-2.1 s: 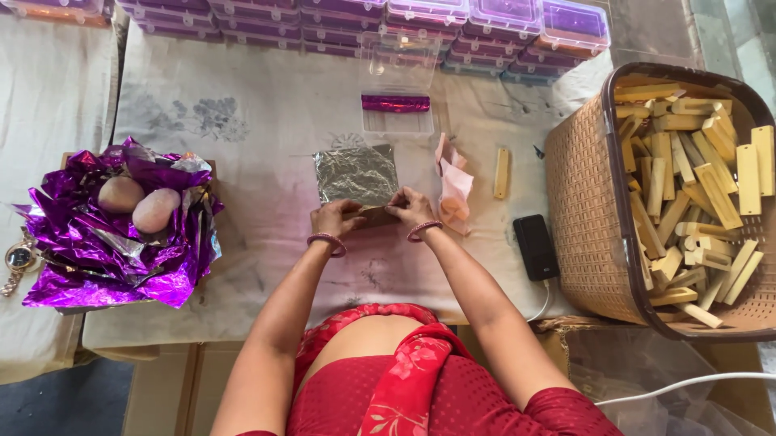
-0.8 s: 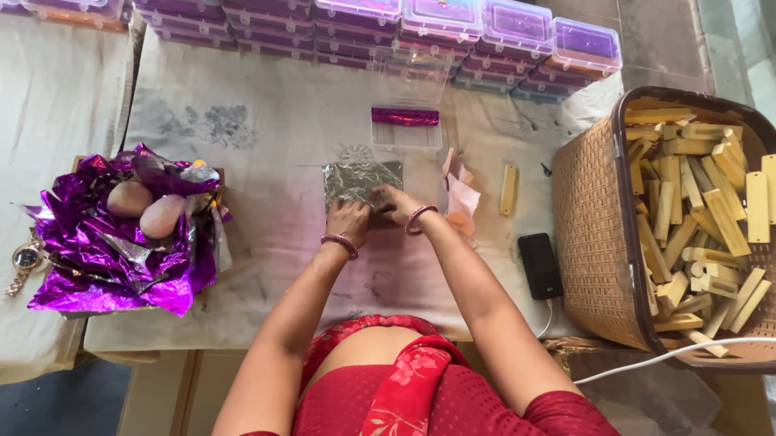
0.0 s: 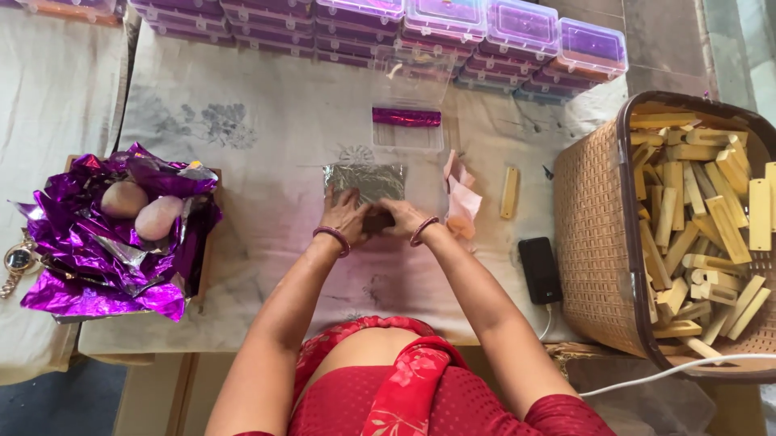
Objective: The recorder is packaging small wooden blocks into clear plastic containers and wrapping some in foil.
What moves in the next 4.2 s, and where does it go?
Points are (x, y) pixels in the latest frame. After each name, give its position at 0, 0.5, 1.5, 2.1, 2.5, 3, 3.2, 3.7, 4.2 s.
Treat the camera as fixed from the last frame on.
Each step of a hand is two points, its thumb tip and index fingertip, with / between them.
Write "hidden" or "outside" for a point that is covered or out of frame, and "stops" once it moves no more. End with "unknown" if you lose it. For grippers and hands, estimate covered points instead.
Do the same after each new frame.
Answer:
silver and copper foil wrapper: (365, 190) (365, 189) (369, 191) (370, 190) (373, 190) (372, 191) (371, 193) (370, 198) (374, 206)
left hand: (368, 234)/(368, 207) (372, 237)/(367, 186) (369, 232)/(363, 199) (367, 235)/(364, 202) (364, 229)/(369, 185) (373, 219)/(362, 203) (358, 207)/(363, 198) (366, 208)/(362, 203) (365, 199)/(366, 173)
right hand: (380, 229)/(377, 209) (375, 225)/(374, 211) (376, 224)/(375, 201) (378, 226)/(373, 203) (375, 217)/(374, 203) (377, 213)/(374, 203) (379, 209)/(377, 188) (385, 203)/(386, 196) (384, 213)/(381, 201)

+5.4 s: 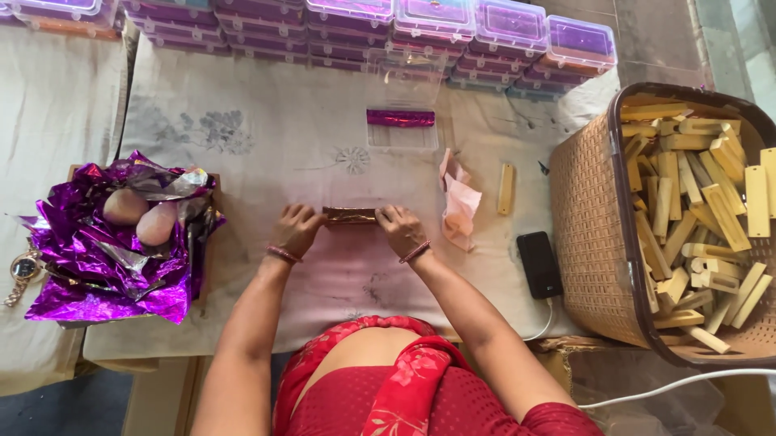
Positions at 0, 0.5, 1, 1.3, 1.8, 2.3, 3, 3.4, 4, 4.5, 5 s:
silver and copper foil wrapper: (352, 216) (366, 214) (369, 214) (368, 210) (403, 144) (402, 139) (388, 143) stops
left hand: (321, 223)/(327, 219) (351, 217)/(357, 208) (350, 213)/(354, 213) (353, 218)/(358, 210) (382, 147)/(390, 137) (377, 144)/(388, 134) (366, 154)/(368, 124) (366, 152)/(367, 136) (366, 149)/(366, 136) (364, 142)/(365, 140) (369, 149)/(366, 140)
right hand: (386, 221)/(379, 210) (385, 213)/(381, 211) (390, 224)/(382, 210) (396, 219)/(386, 206) (425, 151)/(419, 135) (422, 150)/(414, 132) (418, 153)/(406, 137) (417, 150)/(405, 139) (418, 147)/(406, 141) (411, 151)/(407, 140) (410, 150)/(405, 134)

